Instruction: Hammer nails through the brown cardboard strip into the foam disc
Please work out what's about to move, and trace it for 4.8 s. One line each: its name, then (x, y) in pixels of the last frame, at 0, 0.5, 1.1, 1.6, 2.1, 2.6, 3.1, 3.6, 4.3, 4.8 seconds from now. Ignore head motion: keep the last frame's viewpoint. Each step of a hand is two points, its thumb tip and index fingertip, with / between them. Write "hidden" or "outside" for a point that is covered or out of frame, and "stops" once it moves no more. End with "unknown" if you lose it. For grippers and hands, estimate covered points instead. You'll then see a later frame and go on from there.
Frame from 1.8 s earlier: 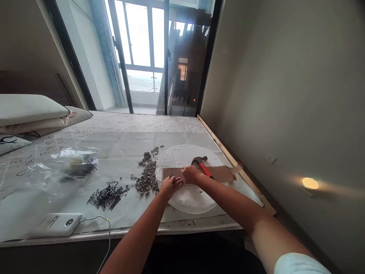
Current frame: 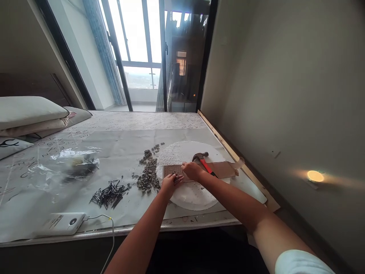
handful of dark nails: (175, 177) (175, 178) (173, 177) (179, 190) (196, 238) outside (200, 273) (200, 268) (197, 263) (163, 233)
left hand: (176, 174)/(176, 174) (177, 174)/(177, 174) (180, 176)/(179, 174) (184, 193)/(183, 190) (207, 247)/(206, 239) outside outside outside/(215, 271) (205, 268)/(208, 261) (165, 230)/(168, 228)
right hand: (188, 170)/(185, 170) (188, 165)/(185, 165) (178, 173)/(178, 176) (183, 201)/(181, 178) (200, 261)/(192, 217) outside/(202, 257) outside/(198, 244) (203, 266)/(196, 256) (217, 251)/(206, 247) (216, 264)/(209, 264)

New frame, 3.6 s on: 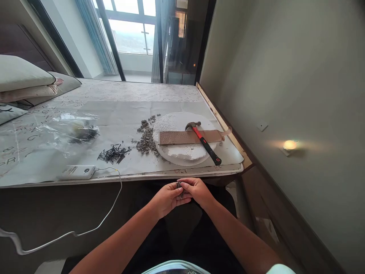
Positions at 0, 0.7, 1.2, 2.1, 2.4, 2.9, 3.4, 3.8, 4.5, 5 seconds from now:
handful of dark nails: (179, 188) (178, 187) (155, 177) (144, 161) stops
left hand: (187, 188)/(188, 187) (182, 186)/(185, 184) (157, 174)/(159, 173) (149, 160)/(148, 160) (149, 160)/(147, 160) unknown
right hand: (180, 183)/(177, 182) (192, 180)/(186, 180) (192, 191)/(188, 193) (188, 198)/(186, 201) (187, 198)/(186, 201) (187, 199)/(185, 201) (186, 198)/(185, 201) (203, 178)/(201, 177) (202, 150)/(204, 147) (211, 174)/(210, 171)

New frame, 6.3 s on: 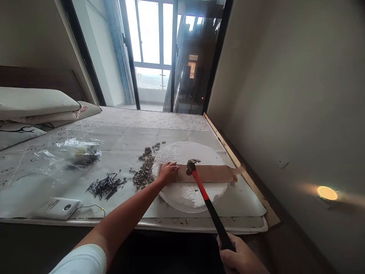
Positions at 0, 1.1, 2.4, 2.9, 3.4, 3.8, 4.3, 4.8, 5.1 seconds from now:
claw hammer with red and black handle: (206, 199) (187, 187) (188, 184) (189, 184) (188, 184) (187, 191) (188, 191) (186, 196) (189, 201)
left hand: (179, 167)/(180, 168) (178, 171)/(180, 174) (177, 173)/(179, 175) (177, 173)/(180, 174) (177, 173)/(179, 173) (178, 173)/(180, 174) (174, 171)/(179, 166) (165, 163)/(170, 160) (138, 183)/(140, 186)
right hand: (220, 254)/(222, 252) (202, 235)/(204, 230) (201, 233)/(201, 226) (200, 232)/(200, 225) (200, 234)/(200, 227) (199, 238)/(199, 230) (199, 234)/(199, 228) (191, 239)/(192, 233) (194, 244)/(192, 236)

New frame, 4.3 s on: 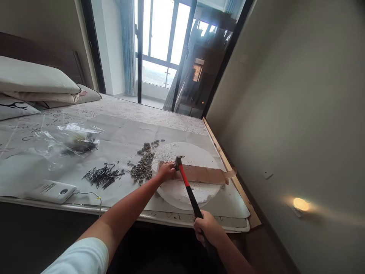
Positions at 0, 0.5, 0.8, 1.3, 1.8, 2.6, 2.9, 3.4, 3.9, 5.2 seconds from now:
claw hammer with red and black handle: (188, 186) (186, 192) (188, 197) (189, 195) (212, 199) (212, 198) (210, 196) (203, 176) (192, 183) (189, 187)
left hand: (174, 168)/(179, 164) (168, 160)/(172, 157) (140, 175)/(140, 178) (139, 189)/(138, 190) (141, 174)/(139, 177) (183, 165)/(177, 171) (183, 166)/(178, 172) (180, 167)/(177, 174) stops
right hand: (197, 225)/(196, 220) (188, 228)/(189, 224) (189, 233)/(188, 227) (192, 234)/(191, 229) (219, 253)/(217, 245) (222, 250)/(219, 242) (220, 246)/(217, 239) (209, 219)/(209, 214) (204, 222)/(205, 216) (199, 227)/(199, 220)

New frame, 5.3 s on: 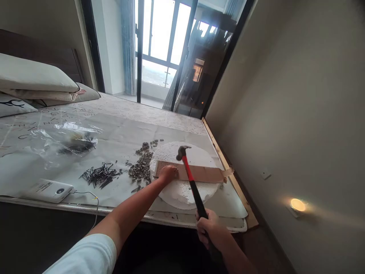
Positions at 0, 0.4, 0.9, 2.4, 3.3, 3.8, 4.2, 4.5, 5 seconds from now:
claw hammer with red and black handle: (192, 181) (196, 177) (189, 188) (191, 183) (186, 186) (195, 176) (190, 182) (192, 177) (187, 187)

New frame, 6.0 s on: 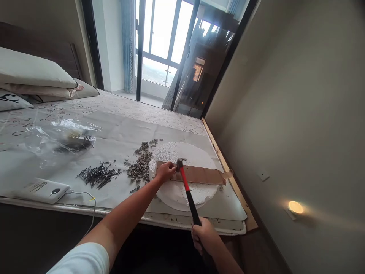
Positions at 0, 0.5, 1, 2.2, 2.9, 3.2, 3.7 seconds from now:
claw hammer with red and black handle: (188, 191) (184, 194) (183, 196) (198, 186) (203, 185) (205, 184) (205, 183)
left hand: (174, 168)/(175, 169) (171, 164)/(172, 168) (157, 170)/(158, 172) (135, 189)/(136, 192) (150, 178)/(146, 176) (170, 169)/(168, 168) (180, 169)/(180, 169)
right hand: (194, 230)/(195, 225) (189, 234)/(190, 229) (183, 224)/(182, 215) (195, 208)/(195, 200) (201, 200)/(202, 196) (201, 193)/(206, 195) (201, 194)/(206, 194)

